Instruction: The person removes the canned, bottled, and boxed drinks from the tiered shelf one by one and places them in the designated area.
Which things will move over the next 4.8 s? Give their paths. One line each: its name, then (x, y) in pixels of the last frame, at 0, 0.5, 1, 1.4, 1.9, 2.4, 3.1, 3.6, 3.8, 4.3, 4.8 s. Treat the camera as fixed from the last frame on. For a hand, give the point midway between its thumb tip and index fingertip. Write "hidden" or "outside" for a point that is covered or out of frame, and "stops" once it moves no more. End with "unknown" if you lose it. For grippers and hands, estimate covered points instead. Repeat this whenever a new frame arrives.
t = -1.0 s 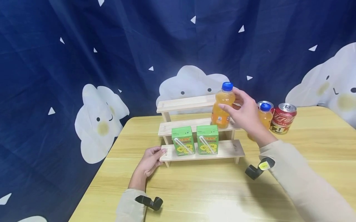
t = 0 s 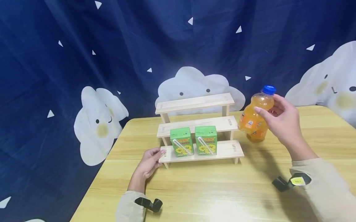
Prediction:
orange soda bottle with blue cap: (257, 110) (267, 122) (278, 125) (281, 127) stops
right hand: (262, 100) (273, 113) (282, 116) (285, 118) (289, 119) (289, 119) (294, 115) (286, 111) (271, 115) (243, 126) (219, 133)

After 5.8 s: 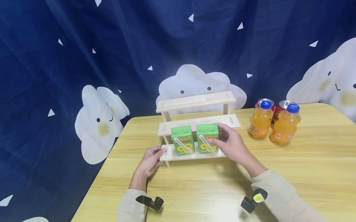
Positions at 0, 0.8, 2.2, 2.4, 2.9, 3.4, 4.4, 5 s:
green drink carton with straw: (207, 139) (215, 138) (258, 132) (258, 134) (259, 136) stops
right hand: (209, 134) (218, 132) (264, 126) (265, 127) (265, 130) (265, 131) (266, 131) (270, 127)

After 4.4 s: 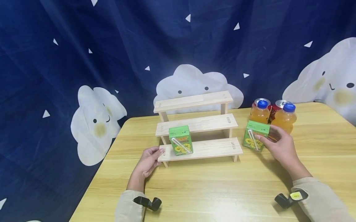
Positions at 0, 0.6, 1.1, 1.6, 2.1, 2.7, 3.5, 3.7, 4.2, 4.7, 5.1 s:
green drink carton with straw: (181, 141) (181, 141) (181, 141) (181, 141) (181, 141) (181, 141) (181, 141) (181, 141) (181, 141) (184, 140) (192, 141)
right hand: (263, 130) (267, 126) (266, 123) (248, 128) (218, 133) (196, 135) (184, 134) (184, 134) (183, 135) (187, 135) (195, 136)

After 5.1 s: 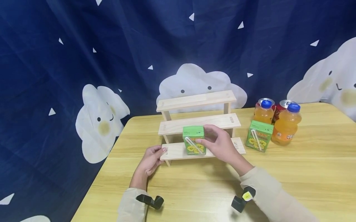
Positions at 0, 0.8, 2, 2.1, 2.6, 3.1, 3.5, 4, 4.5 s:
green drink carton with straw: (194, 141) (225, 142) (277, 145) (281, 146) (287, 147) (288, 144) (287, 145) (285, 145) hidden
right hand: (197, 136) (231, 136) (288, 139) (291, 139) (297, 140) stops

